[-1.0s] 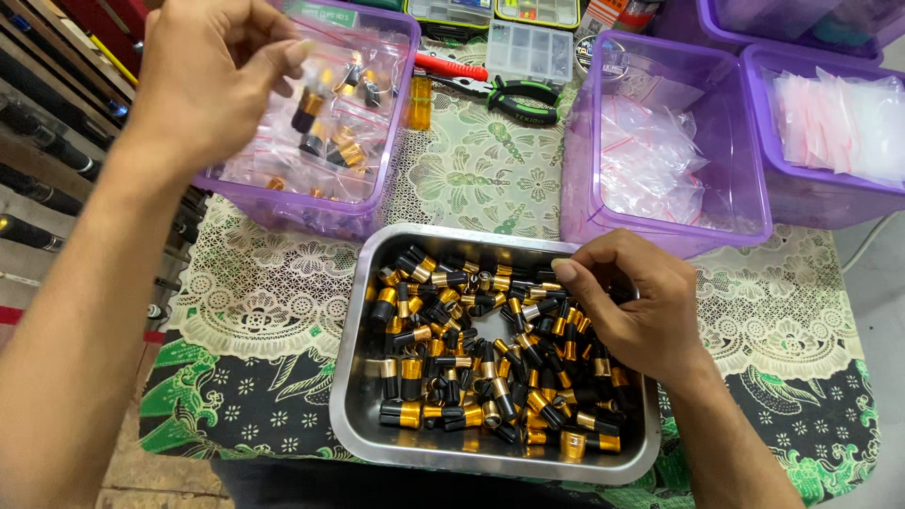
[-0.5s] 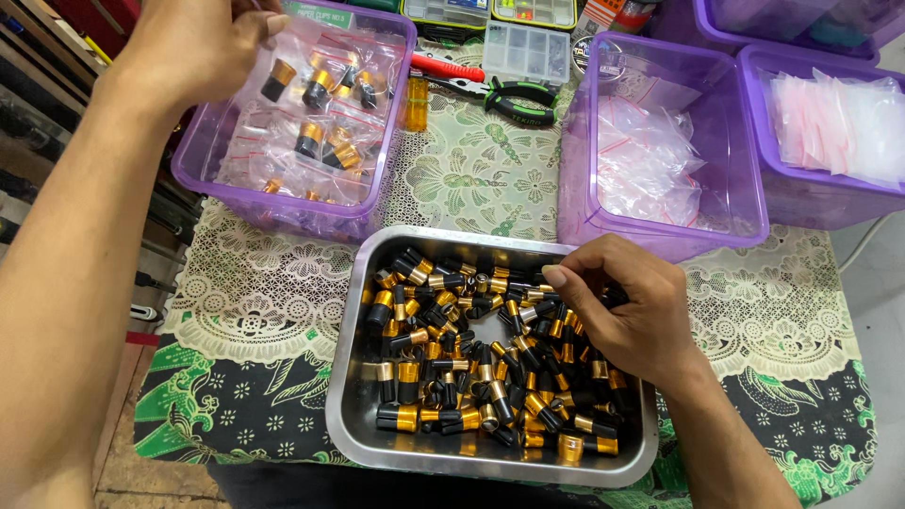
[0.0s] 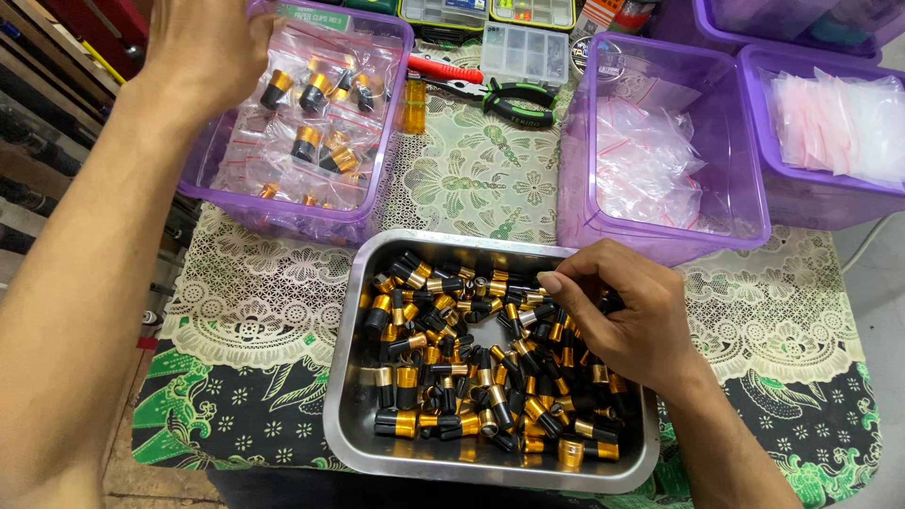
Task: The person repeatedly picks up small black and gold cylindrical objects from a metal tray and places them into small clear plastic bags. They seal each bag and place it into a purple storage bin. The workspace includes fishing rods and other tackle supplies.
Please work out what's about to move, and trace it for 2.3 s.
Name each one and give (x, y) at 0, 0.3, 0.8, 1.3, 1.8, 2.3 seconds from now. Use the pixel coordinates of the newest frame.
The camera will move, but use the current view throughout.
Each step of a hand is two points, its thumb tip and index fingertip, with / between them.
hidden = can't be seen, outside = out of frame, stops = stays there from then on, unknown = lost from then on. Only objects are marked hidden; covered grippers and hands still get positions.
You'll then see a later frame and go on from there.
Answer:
left hand: (257, 15)/(264, 11) (334, 109)/(313, 63) (372, 120)/(340, 61) (376, 131)/(345, 63) (364, 74)/(350, 31) (517, 252)/(521, 228)
right hand: (547, 277)/(561, 287) (543, 279)/(557, 288) (537, 285)/(553, 290) (535, 289)/(547, 291) (535, 287)/(548, 290) (540, 277)/(544, 266)

